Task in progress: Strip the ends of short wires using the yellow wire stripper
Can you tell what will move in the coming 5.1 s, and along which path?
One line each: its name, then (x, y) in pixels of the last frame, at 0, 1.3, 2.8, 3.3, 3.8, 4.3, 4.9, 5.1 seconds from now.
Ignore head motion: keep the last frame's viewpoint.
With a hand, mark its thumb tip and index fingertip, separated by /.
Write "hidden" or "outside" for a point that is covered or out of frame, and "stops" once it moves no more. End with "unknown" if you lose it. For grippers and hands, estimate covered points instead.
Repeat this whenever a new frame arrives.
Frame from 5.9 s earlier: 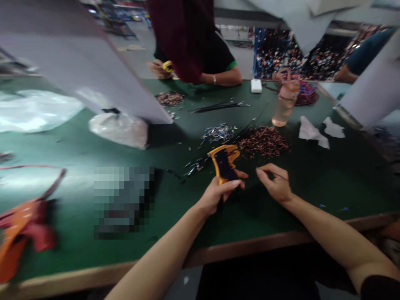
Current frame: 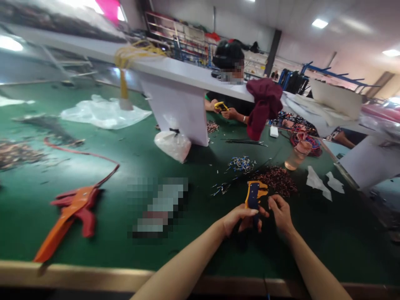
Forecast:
yellow and blue wire stripper: (253, 197) (243, 188) (247, 192) (250, 195) stops
short black wire with blue tip: (269, 229) (273, 220) (303, 211) (298, 211) (297, 209) stops
left hand: (256, 213)/(264, 213) (251, 200)/(254, 197) (259, 210)/(258, 198) (261, 215)/(261, 202) (262, 214)/(261, 206) (261, 213)/(260, 202) (261, 211)/(256, 210) (260, 209)/(254, 210)
right hand: (268, 198)/(268, 206) (256, 215)/(256, 199) (276, 203)/(273, 208) (272, 206)/(269, 214) (272, 206)/(269, 215) (271, 206)/(269, 216) (271, 206)/(270, 219) (271, 206)/(270, 219)

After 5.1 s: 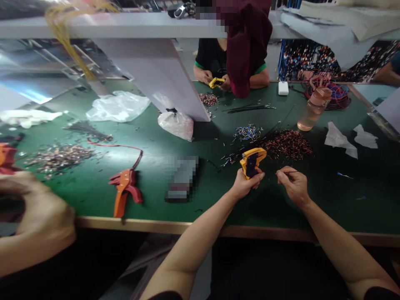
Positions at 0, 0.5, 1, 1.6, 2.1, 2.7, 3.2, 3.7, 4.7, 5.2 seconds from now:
yellow and blue wire stripper: (251, 164) (253, 163) (258, 167) (259, 169) (260, 170) (257, 169) (259, 169) (249, 161) (253, 163) (259, 167)
short black wire with blue tip: (306, 171) (312, 161) (323, 164) (321, 171) (322, 176) (323, 174) (321, 178) (312, 175) (304, 179) (311, 175)
left hand: (265, 174)/(261, 175) (260, 181)/(269, 173) (260, 186)/(271, 181) (263, 189)/(272, 184) (267, 189)/(272, 184) (269, 186)/(267, 184) (266, 189)/(272, 181) (260, 177)/(268, 163) (262, 180)/(272, 169) (265, 186)/(274, 175)
right hand: (276, 171)/(277, 183) (288, 162)/(285, 167) (291, 162)/(288, 167) (292, 163)/(287, 164) (292, 164)/(288, 164) (294, 163)/(289, 164) (293, 164)/(288, 164) (280, 169)/(277, 170) (276, 168)/(275, 171) (288, 165)/(285, 168)

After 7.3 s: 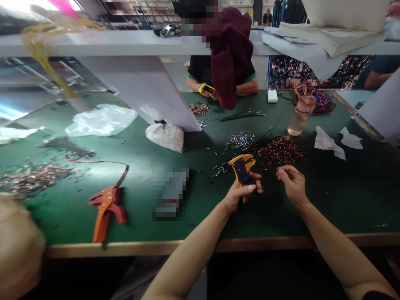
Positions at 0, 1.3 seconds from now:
yellow and blue wire stripper: (242, 172) (251, 177)
short black wire with blue tip: (309, 180) (285, 207)
left hand: (255, 187)/(260, 177) (264, 193)/(260, 194)
right hand: (277, 169)/(277, 173) (262, 184)/(261, 187)

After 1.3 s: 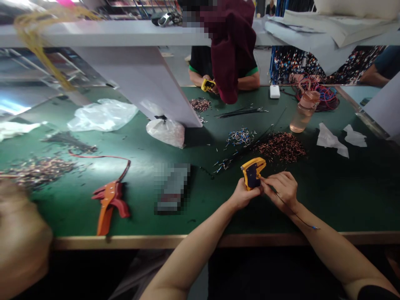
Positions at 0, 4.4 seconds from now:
yellow and blue wire stripper: (252, 174) (278, 176)
short black wire with blue tip: (286, 205) (301, 197)
left hand: (265, 191)/(261, 191) (187, 257)/(161, 215)
right hand: (263, 181)/(262, 184) (280, 198)/(278, 196)

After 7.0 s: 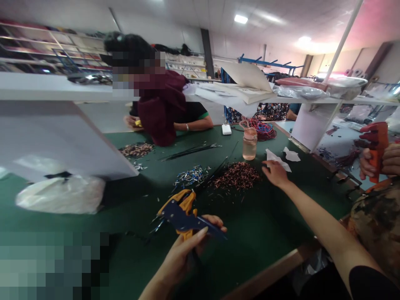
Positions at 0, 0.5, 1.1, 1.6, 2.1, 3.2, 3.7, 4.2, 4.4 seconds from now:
yellow and blue wire stripper: (183, 218) (174, 220) (139, 235) (140, 239) (152, 232) (172, 224) (178, 226) (179, 225) (182, 225)
larger crumpled white tissue: (276, 160) (277, 156) (210, 227) (192, 230) (222, 204) (258, 178) (259, 187) (264, 170) (265, 171)
left hand: (207, 226)/(213, 222) (202, 225)/(208, 219) (153, 266)/(173, 252) (153, 277)/(172, 262) (166, 268)/(184, 254) (190, 249)/(201, 237) (196, 250)/(207, 240) (198, 250)/(208, 239) (201, 248)/(209, 239)
right hand: (263, 168)/(260, 165) (281, 159)/(275, 154) (223, 230)/(211, 234) (206, 239)/(197, 244) (233, 208)/(222, 211) (258, 175)/(252, 172) (262, 189)/(256, 189) (268, 174)/(262, 173) (267, 176)/(261, 175)

